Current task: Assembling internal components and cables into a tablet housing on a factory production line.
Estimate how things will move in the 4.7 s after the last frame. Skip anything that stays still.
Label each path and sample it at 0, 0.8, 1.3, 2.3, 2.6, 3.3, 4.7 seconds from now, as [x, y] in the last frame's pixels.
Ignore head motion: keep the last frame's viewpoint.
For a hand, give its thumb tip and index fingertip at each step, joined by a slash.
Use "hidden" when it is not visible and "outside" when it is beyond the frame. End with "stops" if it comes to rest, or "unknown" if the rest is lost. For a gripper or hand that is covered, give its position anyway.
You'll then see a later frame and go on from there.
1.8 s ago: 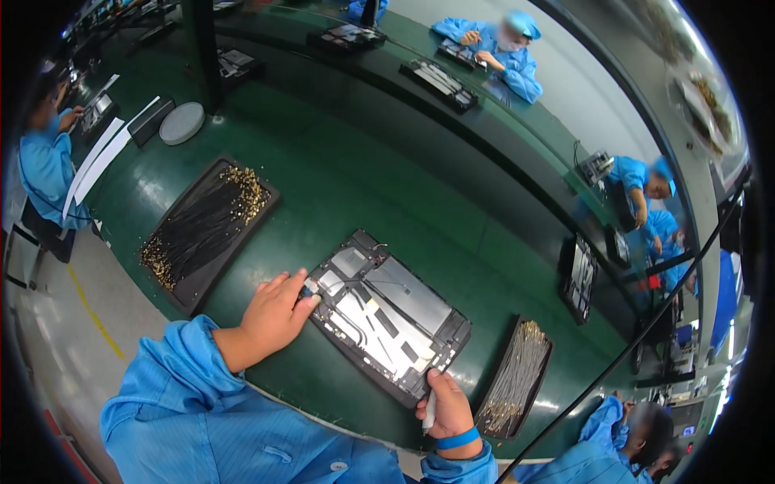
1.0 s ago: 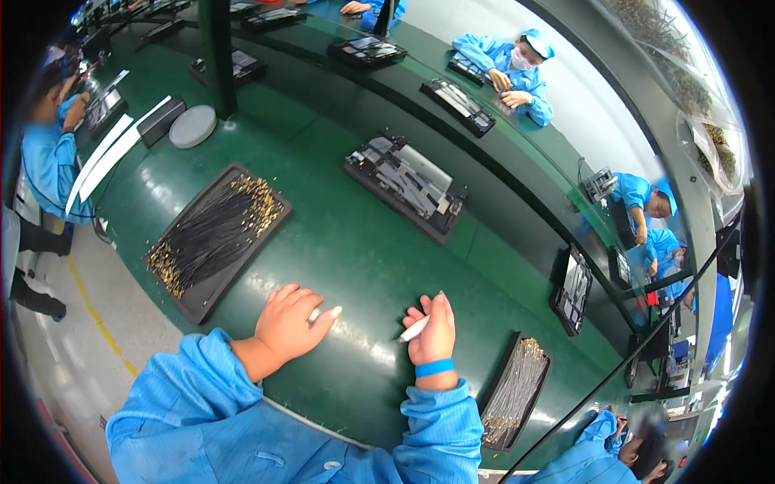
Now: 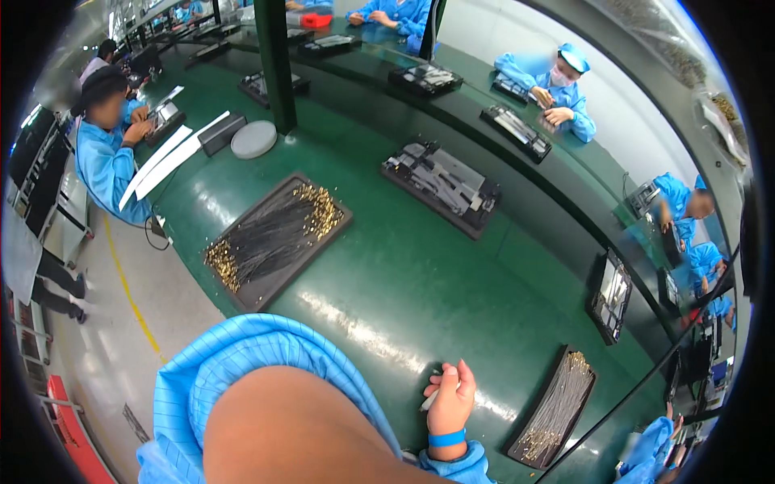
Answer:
white pen-like pressing tool: [430, 401] [427, 404] [427, 403] [427, 401] [424, 400] [416, 395] [414, 389]
left hand: [378, 483]/[425, 452] [359, 481]/[402, 443] [343, 478]/[385, 436] [335, 473]/[375, 424] [342, 470]/[383, 413] [347, 447]/[393, 366] [367, 280]/[357, 261]
right hand: [453, 371]/[459, 361] [449, 374]/[456, 364] [446, 372]/[453, 362] [449, 370]/[456, 359] [447, 369]/[454, 360] [439, 364]/[445, 354] [430, 358]/[431, 350]

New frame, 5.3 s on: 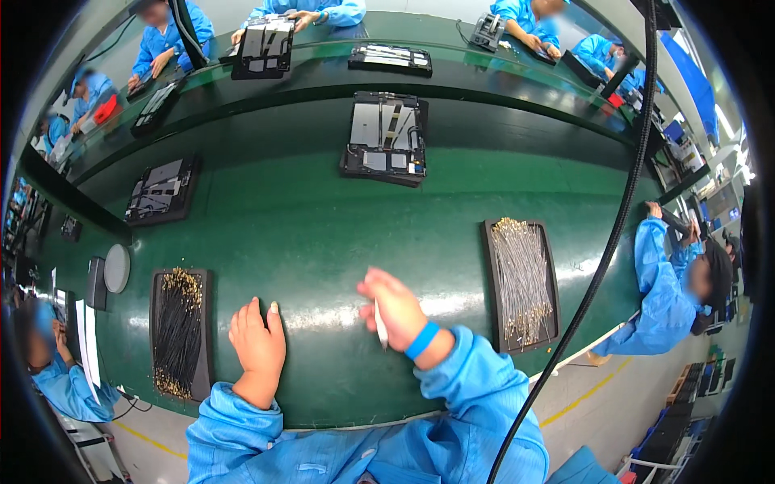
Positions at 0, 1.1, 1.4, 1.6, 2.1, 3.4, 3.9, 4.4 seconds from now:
open tablet housing on black tray: [385, 138] [335, 253] [339, 300] [369, 356] [363, 348] [379, 321] stops
white pen-like pressing tool: [381, 323] [366, 368] [377, 427] hidden hidden [386, 418] [392, 404] [399, 388]
thin black cable with gold ends: hidden hidden hidden hidden hidden [250, 358] [348, 389] [281, 381]
left hand: [273, 310]/[255, 301] [271, 306]/[281, 302] [298, 329]/[305, 307] [302, 326]/[294, 311] [317, 404]/[290, 363] [247, 358]/[242, 353] [333, 398]/[341, 382] [345, 377]/[347, 366]
right hand: [372, 276]/[371, 270] [349, 314]/[337, 334] [334, 391]/[329, 396] [336, 435]/[333, 419] [342, 434]/[340, 423] [352, 392]/[345, 386] [354, 398]/[346, 394] [381, 358]/[381, 337]

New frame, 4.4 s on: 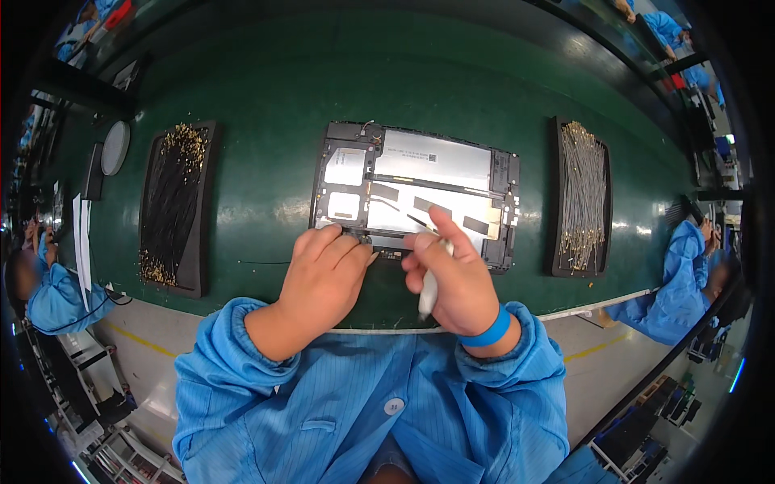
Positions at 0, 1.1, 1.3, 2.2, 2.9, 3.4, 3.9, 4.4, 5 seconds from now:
white pen-like pressing tool: [430, 288] [403, 243] [421, 228] hidden hidden hidden hidden [488, 266] [484, 267]
thin black cable with gold ends: [281, 263] [309, 254] [325, 253] hidden hidden hidden hidden hidden hidden
thin gray cable with gold ends: hidden hidden hidden hidden [562, 253] [551, 291] [441, 302] [427, 259] [427, 260]
left hand: [363, 265]/[369, 250] [352, 279]/[344, 269] [292, 236]/[303, 245] [344, 272]/[347, 268] [320, 251]/[334, 264] [362, 313]/[363, 291] [418, 311]/[427, 299] [413, 266]/[423, 256] [414, 267]/[424, 257]
right hand: [417, 243]/[416, 219] [410, 214]/[407, 205] [455, 191]/[445, 177] [349, 224]/[350, 209] [566, 266]/[555, 273] [544, 311]/[535, 313] [467, 297]/[458, 300] [509, 266]/[516, 241] [503, 270]/[507, 245]

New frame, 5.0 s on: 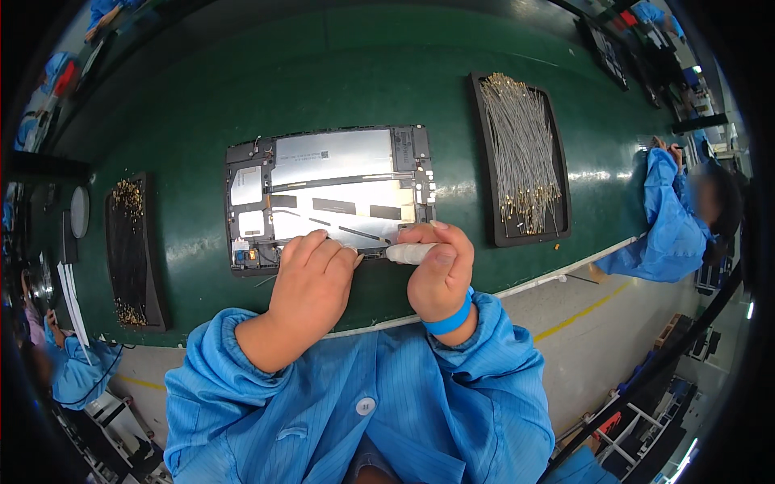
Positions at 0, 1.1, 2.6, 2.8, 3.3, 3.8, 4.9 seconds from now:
white pen-like pressing tool: [409, 253] hidden [300, 208] [300, 259] [299, 249] [299, 250] [275, 398]
left hand: [347, 266]/[351, 254] [336, 268]/[342, 251] [237, 238]/[218, 227] [236, 237]/[219, 226] [232, 235]/[216, 225] stops
right hand: [431, 252]/[432, 224] [354, 260]/[364, 253] [270, 163]/[295, 149] [271, 214]/[286, 198] [271, 209]/[277, 202] [272, 211]/[279, 203] [406, 450]/[193, 298]

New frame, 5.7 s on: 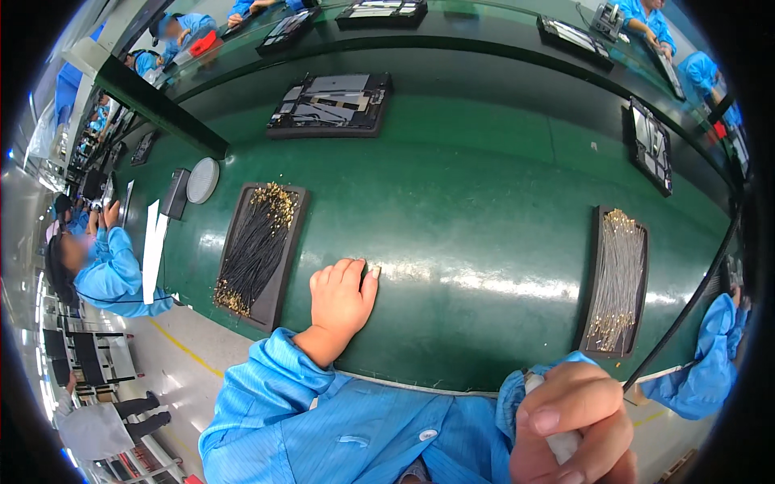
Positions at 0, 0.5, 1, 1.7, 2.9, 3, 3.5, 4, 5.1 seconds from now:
white pen-like pressing tool: [555, 430] [420, 343] [415, 343] [416, 344] [415, 346] [418, 345] [419, 345] hidden [426, 343]

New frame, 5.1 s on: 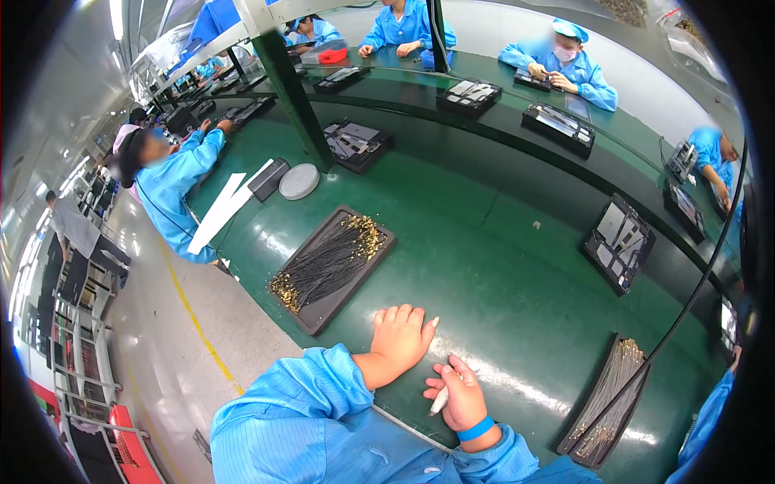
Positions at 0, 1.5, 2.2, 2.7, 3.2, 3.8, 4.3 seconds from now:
open tablet housing on black tray: [619, 243] [619, 243] [536, 231] [476, 325] [483, 351] stops
white pen-like pressing tool: [441, 398] [564, 289] [511, 322] [413, 420] hidden hidden hidden
thin black cable with gold ends: hidden hidden hidden hidden hidden [364, 261] [421, 387]
left hand: [433, 324]/[420, 313] [435, 304]/[425, 306] [430, 304]/[420, 308] [431, 326]/[444, 322] [345, 260]/[338, 250] [366, 272]/[363, 271] [403, 385]/[412, 376]
right hand: [446, 369]/[448, 359] [591, 264]/[577, 270] [537, 280]/[521, 291] [415, 385]/[400, 388] [407, 417]/[404, 413] [437, 382]/[426, 389] [431, 398]/[430, 395]

